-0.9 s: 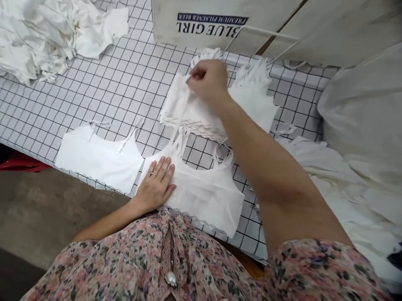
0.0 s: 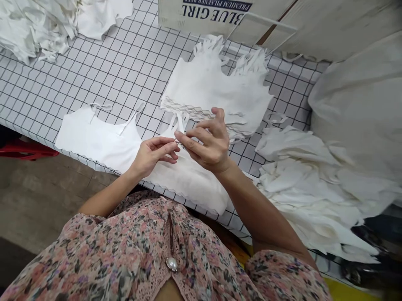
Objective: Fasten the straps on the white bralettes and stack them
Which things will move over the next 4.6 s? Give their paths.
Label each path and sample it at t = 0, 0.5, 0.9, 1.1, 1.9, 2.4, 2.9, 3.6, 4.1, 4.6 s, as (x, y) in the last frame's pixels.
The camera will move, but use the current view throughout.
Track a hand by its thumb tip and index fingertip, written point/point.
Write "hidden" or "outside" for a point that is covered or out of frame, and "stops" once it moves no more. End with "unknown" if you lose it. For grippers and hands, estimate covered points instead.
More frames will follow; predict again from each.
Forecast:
left hand: (179, 145)/(176, 145) (177, 148)/(173, 152) (182, 139)/(180, 142) (177, 155)/(174, 151) (178, 159)/(175, 161) (178, 160)/(175, 163) (177, 159)/(175, 163) (176, 161)/(177, 164) (178, 160)/(177, 163) (176, 158)/(173, 160)
right hand: (180, 140)/(171, 139) (176, 147)/(171, 143) (185, 136)/(184, 138) (191, 138)/(190, 141) (181, 158)/(180, 160) (179, 158)/(179, 160) (179, 160)/(180, 161) (180, 161)/(180, 162) (181, 160)/(185, 168) (182, 118)/(200, 122)

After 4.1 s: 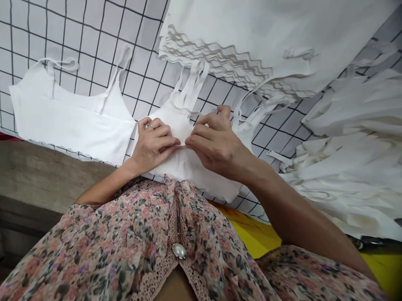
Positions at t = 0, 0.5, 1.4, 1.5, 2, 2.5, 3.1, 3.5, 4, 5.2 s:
white bralette with thin straps: (192, 165) (198, 155) (197, 161) (197, 162) (213, 158) (223, 160) (218, 164) (218, 164) (199, 158) (206, 160)
left hand: (181, 143)/(179, 145) (178, 139)/(175, 141) (174, 120)/(173, 103) (184, 107)/(183, 90) (194, 54)/(177, 58) (185, 38)/(188, 3) (173, 51)/(176, 31) (168, 161)/(176, 130) (215, 137)/(225, 129) (304, 107)/(301, 97)
right hand: (184, 141)/(190, 150) (189, 74)/(218, 79) (190, 62)/(193, 57) (186, 67)/(187, 63) (159, 174)/(154, 147) (156, 173)/(151, 148) (159, 174)/(154, 149) (177, 180)/(196, 151) (312, 95)/(291, 90) (358, 28)/outside

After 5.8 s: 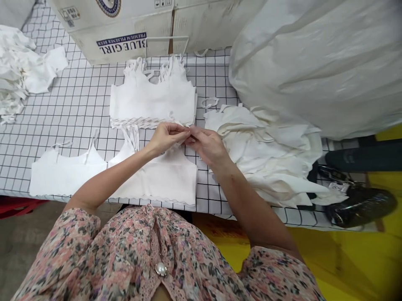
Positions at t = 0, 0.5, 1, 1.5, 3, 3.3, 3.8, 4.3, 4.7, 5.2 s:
left hand: (196, 134)/(190, 134) (185, 136)/(183, 138) (183, 110)/(186, 129) (185, 139)/(180, 142) (170, 163)/(170, 161) (171, 170)/(170, 163) (173, 170)/(172, 170) (174, 170)/(173, 172) stops
right hand: (190, 126)/(185, 135) (205, 88)/(204, 90) (191, 120)/(177, 116) (189, 133)/(174, 124) (181, 159)/(182, 161) (179, 162)/(180, 166) (179, 165)/(179, 169) (176, 166)/(179, 173) stops

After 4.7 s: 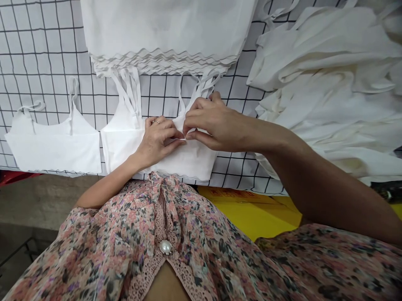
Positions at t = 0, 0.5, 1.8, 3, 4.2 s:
left hand: (185, 139)/(181, 140) (187, 142)/(182, 142) (182, 140)/(178, 139) (150, 162)/(148, 138) (154, 172)/(170, 158)
right hand: (187, 132)/(187, 139) (188, 134)/(190, 140) (184, 135)/(185, 137) (170, 175)/(170, 145) (186, 176)/(198, 149)

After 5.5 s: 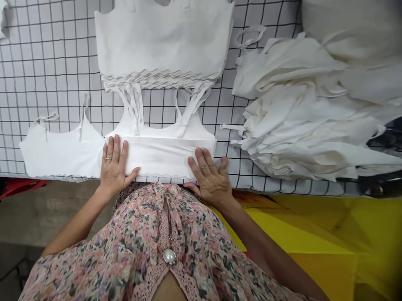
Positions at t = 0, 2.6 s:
left hand: (140, 168)/(128, 142) (215, 155)/(253, 140)

